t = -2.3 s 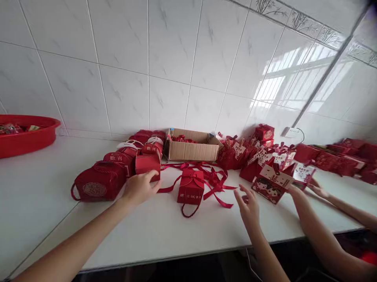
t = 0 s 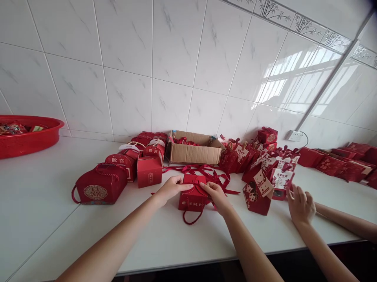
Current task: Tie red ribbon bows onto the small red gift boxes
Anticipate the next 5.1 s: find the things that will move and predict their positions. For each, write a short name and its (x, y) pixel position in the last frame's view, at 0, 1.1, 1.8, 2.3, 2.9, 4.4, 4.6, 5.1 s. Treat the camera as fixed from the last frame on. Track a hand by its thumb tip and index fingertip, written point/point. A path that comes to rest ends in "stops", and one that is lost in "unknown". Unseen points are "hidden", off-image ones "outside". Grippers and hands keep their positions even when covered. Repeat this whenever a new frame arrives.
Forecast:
red gift box with gold emblem and cord handles: (193, 195) (191, 202) stops
red satin ribbon: (194, 184) (192, 186) (201, 184) (201, 178) (197, 177) (190, 184) (190, 183) (195, 179)
left hand: (194, 185)/(184, 186) (189, 182)/(176, 187) (187, 184)/(178, 185) (198, 180)/(197, 173) (194, 174)/(193, 174) (188, 182)/(183, 180) (189, 179)/(188, 179) (192, 173)/(204, 177)
right hand: (206, 182)/(204, 179) (284, 188)/(285, 192) (215, 183)/(213, 185) (209, 178)/(203, 175) (197, 182)/(194, 182) (195, 181)/(196, 186) (195, 181)/(194, 185) (194, 184)/(191, 187)

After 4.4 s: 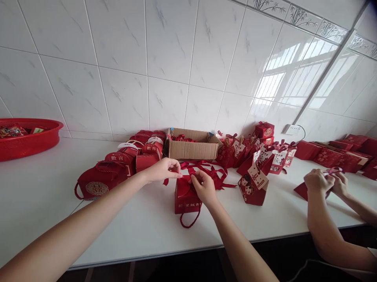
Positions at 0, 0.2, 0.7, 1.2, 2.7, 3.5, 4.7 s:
left hand: (184, 176)/(179, 175) (185, 173)/(184, 174) (188, 167)/(199, 171) (198, 161)/(198, 161) (189, 180)/(186, 177) (189, 182)/(189, 180) (183, 181)/(188, 182)

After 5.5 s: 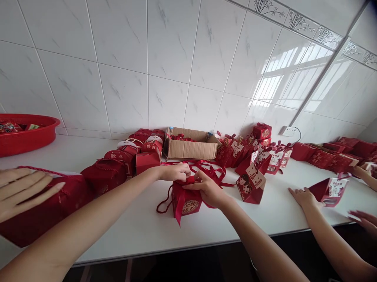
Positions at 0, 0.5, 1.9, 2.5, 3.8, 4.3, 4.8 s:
red satin ribbon: (187, 183) (188, 182) (192, 182) (192, 183) (193, 184) stops
left hand: (186, 181)/(185, 180) (191, 178)/(188, 179) (193, 179)/(189, 181) (193, 177)/(183, 183) (196, 184)/(185, 183) (196, 187)/(184, 184) (193, 185)/(179, 185)
right hand: (193, 185)/(182, 189) (195, 186)/(183, 188) (196, 178)/(200, 176) (196, 178)/(202, 176) (199, 176)/(203, 182) stops

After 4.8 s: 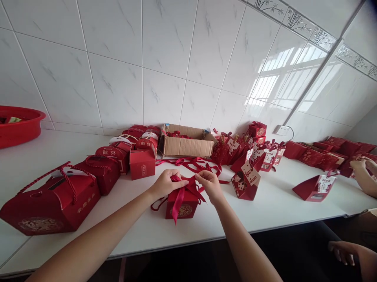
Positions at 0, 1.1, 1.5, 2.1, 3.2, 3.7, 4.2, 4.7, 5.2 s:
red gift box with gold emblem and cord handles: (182, 202) (184, 201) (184, 202) (183, 201) (238, 196) (258, 190) (270, 186) stops
red satin ribbon: (190, 183) (181, 185) (181, 185) (180, 184) (238, 184) (259, 179) (273, 176) stops
pile of loose red ribbons: (199, 164) (199, 164) (199, 164) (199, 164) (199, 164) (199, 164) (199, 164) (194, 166) (172, 172)
left hand: (189, 182)/(174, 183) (182, 172)/(188, 176) (186, 171)/(187, 177) (185, 168)/(185, 177) (174, 169)/(179, 174) (174, 169)/(178, 174) (178, 176)/(181, 179) (182, 185)/(183, 190) (151, 182)/(153, 177)
right hand: (195, 173)/(198, 180) (183, 184)/(182, 184) (183, 185)/(185, 187) (183, 183)/(185, 183) (237, 202)/(247, 184) (260, 193)/(262, 182) (267, 182)/(302, 183) (201, 174)/(205, 172) (192, 179)/(184, 176)

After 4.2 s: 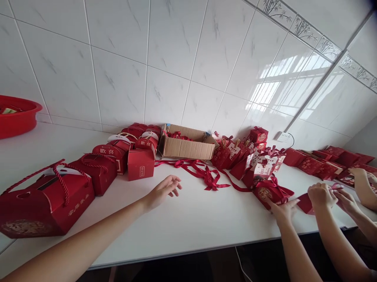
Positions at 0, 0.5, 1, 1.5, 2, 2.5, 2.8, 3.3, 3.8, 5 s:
red gift box with gold emblem and cord handles: (47, 204) (47, 204) (47, 204) (38, 207) (122, 233) (154, 209) (173, 189) (176, 183) stops
red satin ribbon: hidden hidden (183, 184) (189, 180) (193, 180) (197, 177) (201, 170) (190, 128) (189, 129) (190, 168)
pile of loose red ribbons: (204, 173) (197, 171) (172, 176) (175, 162) stops
left hand: (178, 180)/(181, 183) (182, 189)/(183, 194) (150, 186)/(152, 180) (64, 202)/(13, 194) (117, 242)/(107, 211) (146, 226)/(150, 193) (163, 208)/(170, 176) (177, 123)/(179, 126) (185, 132)/(176, 146) unknown
right hand: (268, 191)/(304, 193) (201, 178)/(205, 176) (191, 183)/(184, 179) (198, 180)/(194, 179) (200, 177)/(197, 176) (203, 170)/(202, 171) (204, 158)/(204, 157) (204, 126)/(199, 123) (206, 128)/(199, 122) (222, 142)/(218, 138)

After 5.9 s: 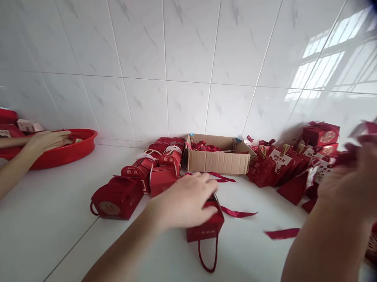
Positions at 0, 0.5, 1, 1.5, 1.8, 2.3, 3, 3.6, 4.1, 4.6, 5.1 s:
red gift box with gold emblem and cord handles: (204, 220) (199, 208) stops
red satin ribbon: (247, 204) (245, 208) (243, 212) (244, 213) (241, 213) (241, 211) (239, 212) (238, 212) (230, 207) (221, 200) (228, 182)
left hand: (216, 210)/(215, 200) (194, 212)/(208, 189) (194, 205)/(205, 187) (206, 202)/(210, 180) (208, 198)/(209, 191) (209, 194)/(211, 191) (207, 195)/(213, 194) (205, 193)/(209, 199) (206, 175)/(205, 182) (207, 159)/(207, 165) (207, 187)/(197, 187)

